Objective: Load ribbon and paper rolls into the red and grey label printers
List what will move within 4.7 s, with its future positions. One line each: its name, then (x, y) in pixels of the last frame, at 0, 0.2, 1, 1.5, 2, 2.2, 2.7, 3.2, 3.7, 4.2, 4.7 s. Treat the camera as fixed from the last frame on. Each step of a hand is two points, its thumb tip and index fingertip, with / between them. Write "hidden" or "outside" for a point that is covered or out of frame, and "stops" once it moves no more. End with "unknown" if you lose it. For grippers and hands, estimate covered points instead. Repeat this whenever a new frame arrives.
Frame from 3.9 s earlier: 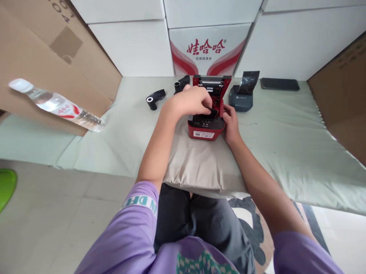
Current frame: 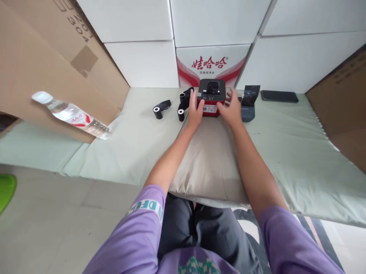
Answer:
grey label printer: (247, 111) (240, 110) (216, 127) (210, 138) (210, 142) stops
black roll with scuffed tail: (250, 96) (251, 94) (219, 118) (211, 128) (212, 130) (211, 130) (212, 131) (212, 131) (211, 128) stops
left hand: (203, 98)/(200, 90) (218, 112)/(219, 109) (208, 108)/(212, 114) (206, 114)/(202, 125) (198, 134)/(201, 130) (198, 135)/(202, 129) (199, 134)/(202, 129) (198, 137)/(201, 130) (198, 133)/(201, 129) (198, 130)/(202, 129) (200, 130)/(201, 131)
right hand: (217, 101)/(230, 86) (240, 101)/(259, 91) (206, 137)/(231, 115) (196, 146)/(220, 118) (210, 150)/(209, 121) (209, 154)/(209, 122) (210, 154)/(214, 115) (211, 153)/(216, 113) (214, 140)/(214, 117) (215, 129)/(220, 122) (217, 123)/(219, 123)

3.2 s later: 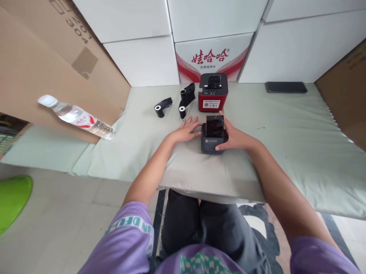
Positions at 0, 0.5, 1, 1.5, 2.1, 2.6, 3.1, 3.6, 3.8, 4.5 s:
black roll with scuffed tail: (214, 126) (213, 123) (213, 123) (213, 123) (220, 126) (219, 126) (188, 90) (158, 87) (158, 87) (166, 96)
left hand: (201, 133)/(203, 126) (200, 130)/(204, 126) (201, 126)/(204, 126) (202, 126)/(203, 128) (204, 129)/(207, 129) (207, 129)/(211, 128) (184, 91)/(182, 80) (156, 68)/(155, 82) (143, 72)/(154, 86) (168, 95)/(161, 93)
right hand: (214, 150)/(218, 108) (217, 136)/(216, 112) (218, 124)/(223, 118) (219, 119)/(222, 118) (220, 121)/(218, 120) stops

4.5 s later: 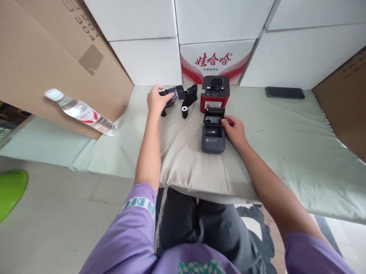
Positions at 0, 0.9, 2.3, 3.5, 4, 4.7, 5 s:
black roll with scuffed tail: (170, 95) (174, 103) (170, 109) stops
black roll with wide tail: (185, 111) (185, 111) (215, 116) (217, 127) (217, 128) stops
left hand: (171, 95)/(164, 92) (177, 101)/(171, 100) (223, 110)/(223, 112) (219, 131)/(214, 133) (218, 132)/(215, 136) (207, 133)/(208, 129) (203, 116)/(200, 125)
right hand: (220, 121)/(220, 119) (220, 120)/(220, 120) (220, 120)/(219, 120) (220, 120)/(219, 118) (220, 121)/(219, 124) (217, 131)/(214, 121) (215, 145)/(226, 126)

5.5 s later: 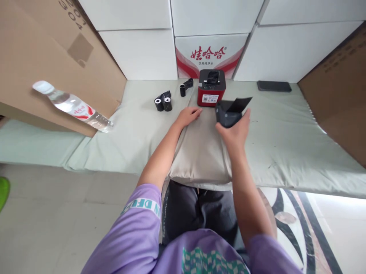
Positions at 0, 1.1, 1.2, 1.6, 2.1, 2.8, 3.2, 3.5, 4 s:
red label printer: (212, 88) (211, 88) (211, 85) (219, 111) (217, 115) (218, 114) (217, 114) (217, 114) (217, 118)
grey label printer: (229, 115) (244, 99) stops
black roll with wide tail: (238, 105) (250, 89) stops
white roll with black tail: hidden hidden hidden hidden hidden (216, 111) (214, 112) (215, 113) (213, 79)
right hand: (216, 123)/(245, 106) (206, 101)/(218, 86) (206, 101)/(219, 87) (214, 129)/(227, 114) (233, 104)/(236, 96) (237, 104)/(232, 100) (238, 102)/(231, 102) (237, 103)/(230, 102) (234, 103)/(228, 103)

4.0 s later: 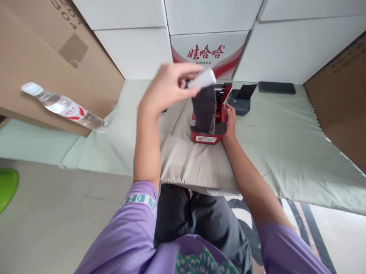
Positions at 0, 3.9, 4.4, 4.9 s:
white roll with black tail: (202, 81) (176, 99) stops
left hand: (196, 91)/(199, 79) (209, 113)/(211, 113) (216, 116)/(209, 122) (212, 115)/(211, 122)

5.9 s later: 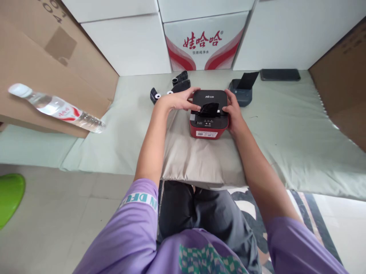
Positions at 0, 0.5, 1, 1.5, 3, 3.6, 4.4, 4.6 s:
red label printer: (209, 114) (209, 114) (210, 93) (206, 80) stops
grey label printer: (242, 92) (242, 92) (242, 92) (242, 92) (205, 120) stops
black roll with wide tail: (248, 81) (248, 81) (248, 81) (248, 81) (207, 111) stops
left hand: (199, 111)/(204, 91) (192, 118)/(200, 107) (205, 110)/(205, 75) (202, 90)/(192, 71) (193, 103)/(196, 100) (195, 113)/(197, 109) (197, 105)/(196, 109) (197, 107)/(200, 100)
right hand: (220, 102)/(220, 90) (217, 132)/(216, 95) (204, 116)/(226, 79) (201, 97)/(214, 76) (197, 125)/(224, 93) (203, 133)/(222, 93) (210, 120)/(222, 92) (210, 119)/(221, 93)

